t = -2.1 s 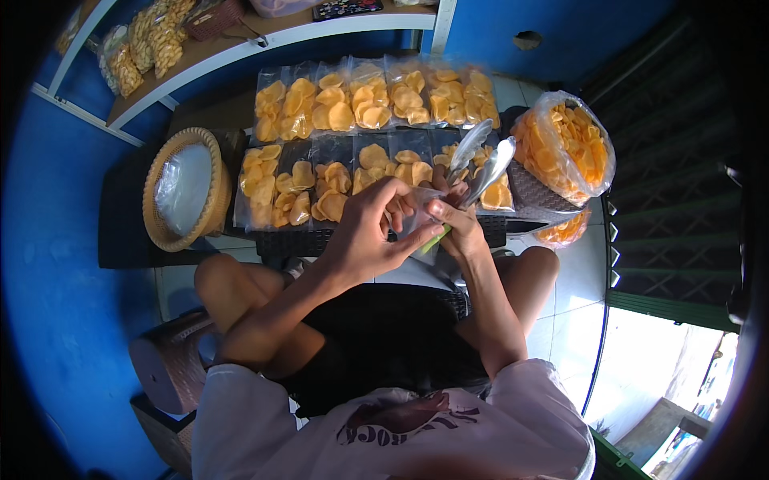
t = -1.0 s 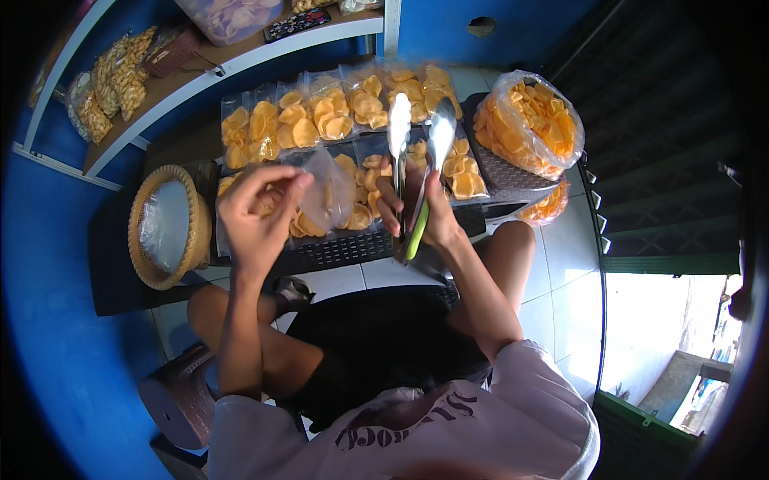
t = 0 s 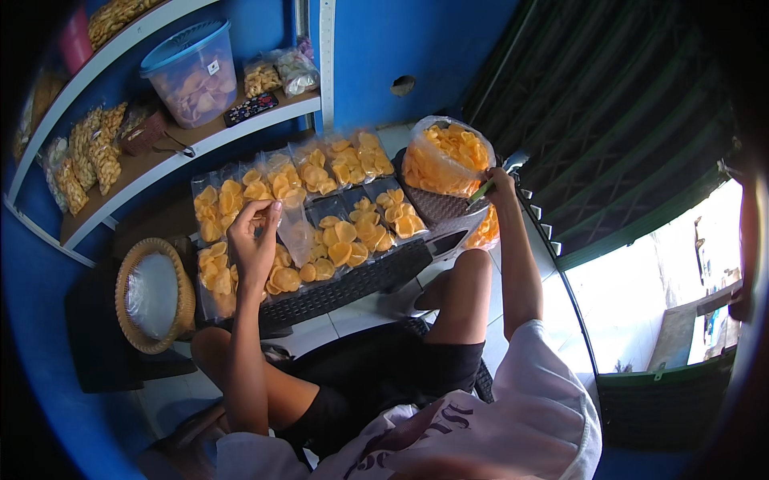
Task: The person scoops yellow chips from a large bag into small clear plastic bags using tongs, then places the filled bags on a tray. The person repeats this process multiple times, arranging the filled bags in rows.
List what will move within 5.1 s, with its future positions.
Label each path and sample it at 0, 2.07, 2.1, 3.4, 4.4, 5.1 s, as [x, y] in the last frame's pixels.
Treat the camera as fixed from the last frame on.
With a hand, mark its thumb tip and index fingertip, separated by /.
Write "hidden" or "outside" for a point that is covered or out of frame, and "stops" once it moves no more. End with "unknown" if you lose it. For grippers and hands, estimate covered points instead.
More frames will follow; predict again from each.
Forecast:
metal tongs with green handle: [500, 178] [457, 111] [458, 112] [488, 140] [493, 143] [479, 134]
small clear plastic bag: [294, 230] [384, 182] [382, 182] [382, 168] [335, 246] [313, 206]
left hand: [276, 206]/[277, 206] [408, 129]/[397, 133] [408, 127]/[395, 127] [399, 115]/[397, 125] [307, 204]/[314, 204] [279, 202]/[281, 199]
right hand: [487, 171]/[489, 168] [445, 127]/[449, 123] [447, 126]/[449, 122] [475, 141]/[481, 127] [494, 165]/[470, 131] [479, 151]/[480, 129]

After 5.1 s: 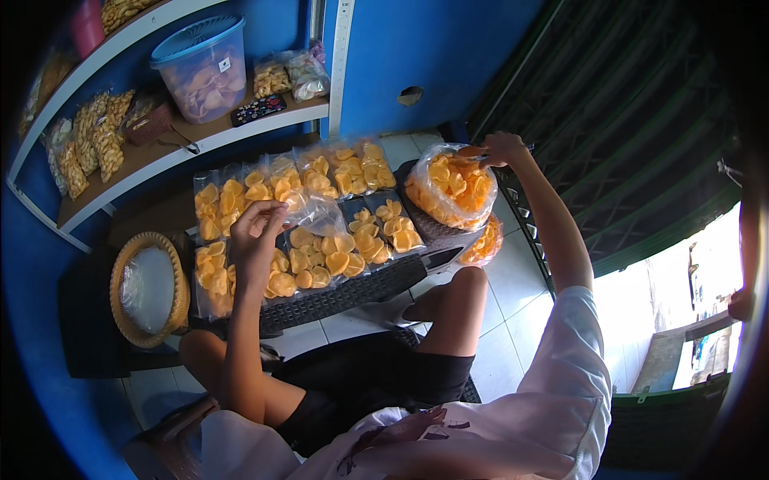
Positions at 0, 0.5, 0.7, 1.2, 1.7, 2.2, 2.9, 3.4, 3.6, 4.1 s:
metal tongs with green handle: [483, 154] [474, 144] [473, 143] [474, 143] [475, 146] [472, 148] [481, 159] [466, 152] [424, 167] [373, 180]
small clear plastic bag: [315, 216] [314, 212] [314, 217] [321, 211] [324, 217] [321, 217] [321, 206] [325, 220] [331, 211] [339, 212]
left hand: [281, 210]/[283, 207] [287, 211]/[286, 209] [289, 210]/[290, 208] [293, 210]/[293, 207] [293, 209]/[294, 209] [294, 212]/[294, 208] [293, 210]/[294, 205] [315, 211]/[316, 209] [325, 215]/[326, 214] [327, 217]/[328, 217]
right hand: [481, 170]/[485, 148] [483, 161]/[475, 143] [480, 158]/[472, 142] [479, 162]/[467, 144] [476, 166]/[468, 149] [469, 165]/[463, 151] [481, 169]/[480, 155] [470, 167]/[462, 149] [431, 179]/[417, 158] [390, 191]/[366, 174]

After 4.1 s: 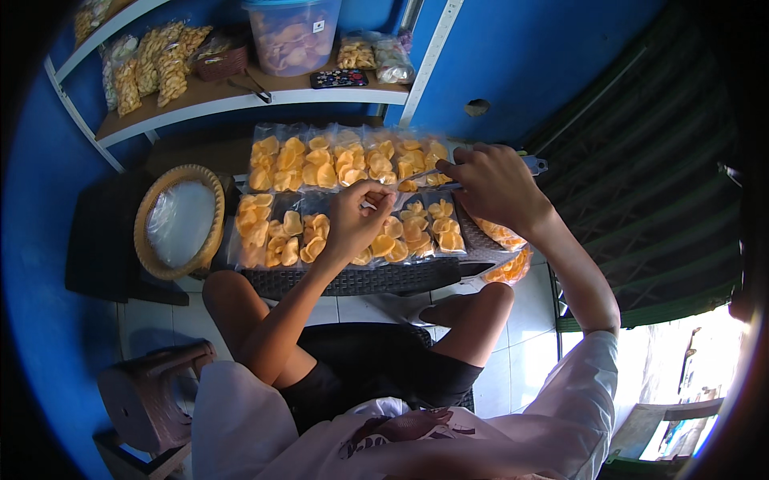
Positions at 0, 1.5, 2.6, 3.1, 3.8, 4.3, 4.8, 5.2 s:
metal tongs with green handle: [447, 175] [457, 192] [532, 176] [519, 179] [519, 181] [542, 186] [531, 177] [469, 182]
small clear plastic bag: [405, 196] [401, 229] [364, 202] [362, 199] [365, 199] [373, 201] [380, 208] [388, 217]
scoop of yellow chips: hidden hidden hidden hidden hidden hidden [495, 175] [421, 189]
left hand: [393, 198]/[393, 198] [390, 231]/[391, 225] [347, 177]/[347, 174] [341, 173]/[341, 171] [347, 173]/[347, 173] [357, 176]/[357, 173] [369, 181]/[369, 183] [382, 184]/[383, 186]
right hand: [460, 190]/[443, 167] [419, 231]/[433, 217] [522, 187]/[537, 179] [505, 182]/[520, 183] [509, 188]/[523, 184] [529, 182]/[537, 190] [526, 176]/[532, 188] [471, 185]/[470, 193]

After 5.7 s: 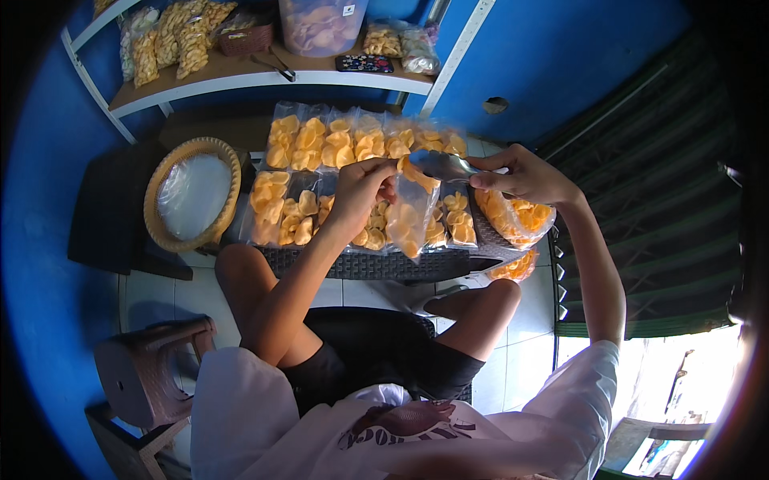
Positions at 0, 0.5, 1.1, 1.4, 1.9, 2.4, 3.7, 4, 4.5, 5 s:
metal tongs with green handle: [471, 173] [469, 190] [464, 182] [462, 181] [458, 180] [485, 182] [482, 200] [489, 221] [540, 215] [540, 204]
small clear plastic bag: [410, 214] [417, 203] [416, 200] [415, 197] [410, 194] [413, 184] [431, 174] [389, 140] [415, 171] [422, 174]
scoop of yellow chips: [417, 174] [422, 184] [418, 185] [416, 184] [412, 182] hidden [401, 191] [372, 183] [377, 174] [375, 172]
left hand: [394, 166]/[397, 176] [412, 175]/[416, 178] [405, 167]/[410, 171] [401, 164]/[407, 169] [387, 158]/[397, 161] [391, 155]/[400, 158] [404, 205]/[408, 180] [362, 180]/[378, 166] [365, 172]/[381, 161] [375, 171]/[390, 160]
right hand: [470, 183]/[466, 175] [466, 205]/[473, 183] [468, 198]/[470, 175] [462, 197]/[462, 174] [458, 194]/[466, 172] [487, 198]/[491, 168] [440, 202]/[443, 194] [487, 214]/[472, 214] [537, 230]/[547, 205] [536, 217]/[542, 202]

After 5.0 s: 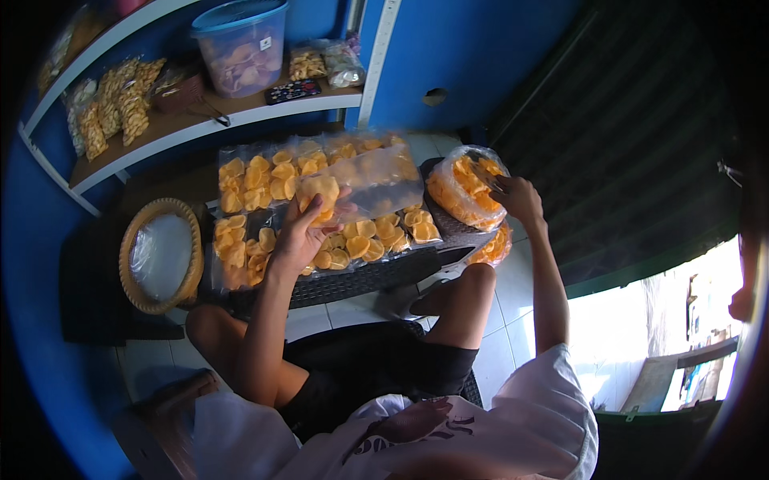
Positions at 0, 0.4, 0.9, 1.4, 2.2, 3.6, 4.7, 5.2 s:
metal tongs with green handle: [495, 182] [501, 209] [450, 243] [455, 235] [509, 200] [502, 168] [505, 153] [488, 182]
small clear plastic bag: [363, 186] [362, 197] [388, 231] [385, 221] [361, 186] [367, 193] [354, 185] [365, 202]
scoop of yellow chips: [317, 196] [320, 200] [350, 221] [348, 214] [320, 204] [323, 202] [311, 199] [330, 202]
scoop of yellow chips: [481, 172] [446, 181] [386, 235] [383, 223] [340, 204] [350, 206] [343, 200] [361, 210]
scoop of yellow chips: hidden hidden hidden hidden hidden [485, 166] [469, 153] [433, 195]
left hand: [316, 196]/[330, 180] [317, 193]/[330, 177] [369, 228]/[372, 213] [366, 223]/[364, 204] [319, 201]/[335, 188] [330, 203]/[336, 187] [328, 201]/[325, 182] [350, 209]/[342, 190]
right hand: [493, 196]/[497, 180] [496, 225]/[496, 226] [449, 257]/[451, 258] [452, 255]/[448, 241] [518, 211]/[510, 184] [499, 182]/[495, 161] [505, 166]/[500, 147] [498, 199]/[485, 172]

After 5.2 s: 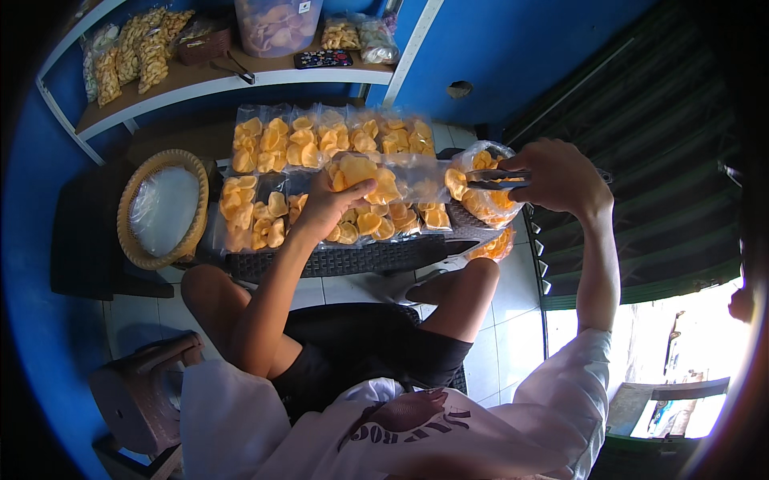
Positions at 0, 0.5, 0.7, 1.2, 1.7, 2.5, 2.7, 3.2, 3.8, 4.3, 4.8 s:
metal tongs with green handle: [513, 179] [492, 151] [500, 152] [491, 179] [487, 175] [539, 190] [532, 200] [533, 199] [541, 192] [533, 197] [533, 194]
small clear plastic bag: [387, 179] [402, 182] [393, 176] [409, 187] [414, 190] [360, 152] stops
scoop of yellow chips: [351, 174] [362, 190] [353, 186] [365, 188] [375, 195] [338, 187] stops
scoop of yellow chips: [382, 186] [390, 193] [381, 188] [395, 195] [405, 196] [352, 160] [354, 156] stops
scoop of yellow chips: [457, 182] [426, 174] [406, 171] [417, 181] [422, 179] [365, 141] [367, 143] stops
left hand: [371, 183]/[365, 163] [374, 190]/[381, 181] [364, 185]/[376, 174] [383, 196]/[387, 173] [400, 208]/[403, 189] [315, 173]/[347, 168] [318, 171]/[348, 167] [318, 169]/[349, 165] [320, 170]/[349, 167] stops
right hand: [520, 197]/[510, 169] [496, 170]/[485, 139] [509, 174]/[491, 134] [498, 199]/[482, 164] [488, 185]/[480, 161] [539, 208]/[538, 180] [535, 217]/[536, 195] [529, 210]/[532, 207] [534, 202]/[539, 191] [538, 206]/[537, 194] [539, 199]/[536, 194]

